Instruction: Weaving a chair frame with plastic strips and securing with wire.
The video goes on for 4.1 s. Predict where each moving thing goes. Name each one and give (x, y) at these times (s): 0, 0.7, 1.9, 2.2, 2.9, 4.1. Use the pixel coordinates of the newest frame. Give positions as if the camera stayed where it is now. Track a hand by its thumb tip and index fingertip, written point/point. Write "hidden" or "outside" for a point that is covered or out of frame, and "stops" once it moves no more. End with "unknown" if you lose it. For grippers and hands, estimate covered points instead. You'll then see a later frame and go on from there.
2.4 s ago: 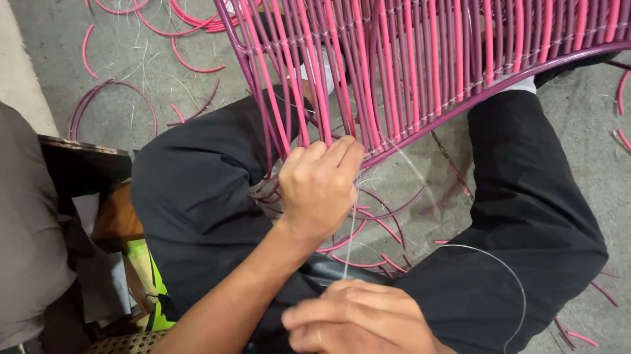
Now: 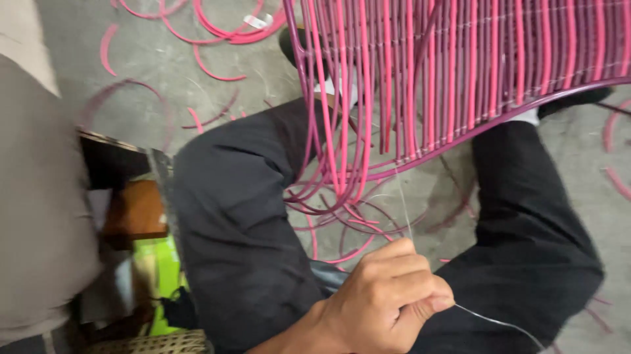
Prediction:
thin clear binding wire: (408, 224) (455, 218) (454, 264) (459, 274) (459, 298) (455, 257)
pink and purple woven chair frame: (449, 64) (448, 73) (432, 86) (428, 89) (424, 88) (430, 78)
left hand: (446, 299)/(434, 303) (391, 212)/(399, 161) (382, 189)/(390, 170) (385, 188)/(389, 181) (378, 184)/(384, 179) (392, 213)/(393, 168)
right hand: (562, 235)/(532, 221) (405, 155)/(385, 136) (393, 203)/(390, 182) (391, 184)/(381, 180) (379, 184)/(375, 173) (417, 216)/(404, 221)

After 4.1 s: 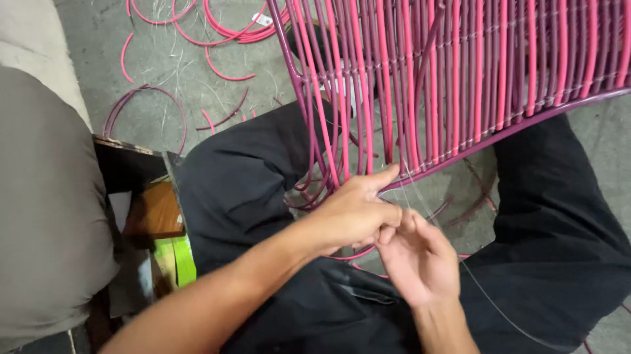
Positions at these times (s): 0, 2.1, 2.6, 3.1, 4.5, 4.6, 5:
thin clear binding wire: (461, 264) (414, 243) (416, 241) (415, 258) (420, 275) (421, 276) (416, 295)
pink and purple woven chair frame: (439, 69) (456, 50) stops
pink plastic strip: hidden hidden hidden (416, 98) (410, 113) (410, 116) (400, 118)
left hand: (394, 217)/(398, 167) (442, 348)/(429, 338) (425, 349)/(408, 343) (420, 227)/(437, 194) (416, 149)/(420, 162) (413, 149)/(421, 163) (412, 148)/(410, 176)

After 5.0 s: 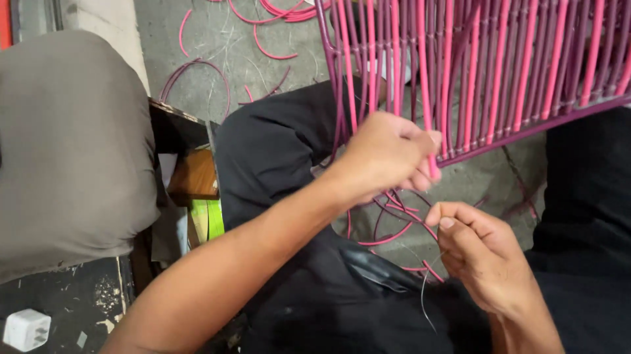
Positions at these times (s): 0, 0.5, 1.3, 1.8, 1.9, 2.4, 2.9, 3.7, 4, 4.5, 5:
thin clear binding wire: (424, 285) (428, 273) (431, 288) (454, 287) (456, 288) (451, 280) (421, 176) (489, 253) (480, 273) (476, 283) (490, 278)
pink and purple woven chair frame: (483, 54) (489, 44) (496, 59) (503, 60) (510, 59) (509, 63) (490, 69) (477, 81) (475, 79) (469, 82) (476, 81)
left hand: (438, 136)/(433, 166) (435, 145)/(431, 167) (428, 151)/(413, 151) (407, 186)/(415, 163) (407, 186)/(411, 163) (393, 197)/(411, 141) (385, 188)/(401, 170) (395, 186)/(403, 177) (389, 184)/(404, 174) (387, 182)/(405, 174) (397, 183)/(407, 179)
right hand: (446, 224)/(430, 227) (446, 223)/(429, 225) (450, 236)/(433, 237) (446, 198)/(431, 183) (435, 153)/(418, 147) (417, 138)/(412, 145) (450, 220)/(439, 208) (401, 188)/(395, 181) (389, 183)/(385, 175) (385, 192)/(381, 181) (394, 185)/(390, 177)

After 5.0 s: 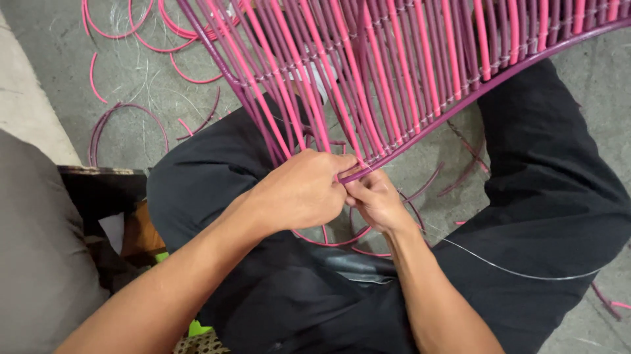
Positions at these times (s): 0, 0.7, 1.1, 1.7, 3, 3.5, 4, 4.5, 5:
thin clear binding wire: (458, 247) (460, 253) (463, 244) (466, 251) (423, 280) (424, 293) (381, 223) (370, 197) (416, 202)
pink and purple woven chair frame: (385, 59) (382, 63) (369, 62) (385, 51) (385, 48) (385, 48) (385, 48) (385, 48) (377, 42)
left hand: (338, 186)/(350, 176) (340, 188)/(357, 173) (336, 199)/(349, 180) (338, 207)/(355, 170) (384, 267)/(373, 262) (391, 274)/(369, 278) (405, 282)/(379, 290) (373, 242)/(369, 235) (348, 164)/(345, 150)
right hand: (345, 180)/(339, 173) (356, 181)/(358, 150) (346, 183)/(364, 154) (413, 272)/(402, 286) unknown

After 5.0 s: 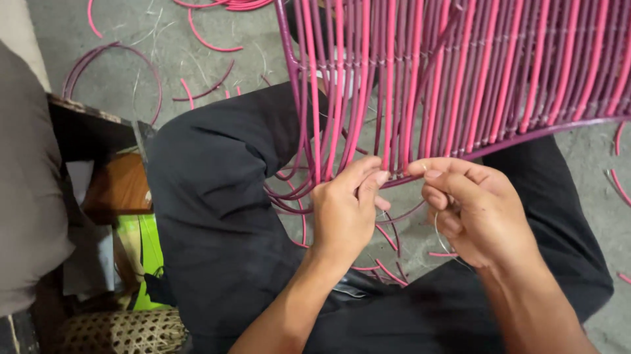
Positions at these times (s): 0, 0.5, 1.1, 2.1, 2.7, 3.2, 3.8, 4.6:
thin clear binding wire: (437, 224) (489, 276) (440, 189) (366, 174) (357, 161) (372, 195) (373, 183) (372, 233)
pink and purple woven chair frame: (449, 64) (422, 68) (426, 73) (410, 76) (406, 85) (410, 87) (405, 88) (414, 90)
left hand: (381, 172)/(378, 158) (383, 186)/(387, 171) (387, 181)/(386, 172) (387, 186)/(388, 178) (369, 209)/(366, 181) (364, 204)/(375, 159) (363, 203)/(377, 165) (373, 196)/(392, 165)
right hand: (434, 175)/(414, 170) (463, 208)/(439, 196) (407, 119)/(388, 117) (404, 136)/(376, 142) (420, 111)/(404, 120) (382, 146)/(375, 156) (375, 138)/(363, 147) (358, 166)/(351, 162)

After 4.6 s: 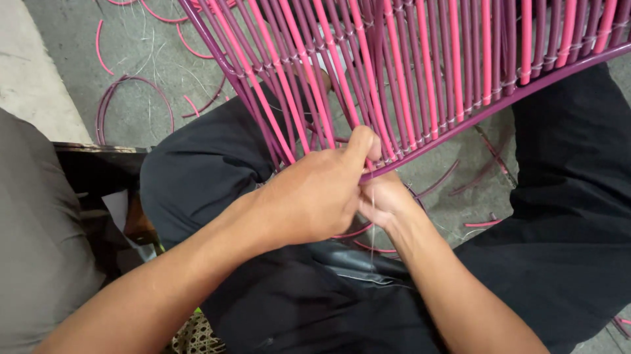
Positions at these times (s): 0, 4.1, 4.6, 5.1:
thin clear binding wire: (374, 221) outside (480, 288) (456, 317)
pink and purple woven chair frame: (394, 54) (318, 57) stops
left hand: (350, 190)/(366, 153) (361, 293)/(363, 275) (368, 327)/(362, 326) outside

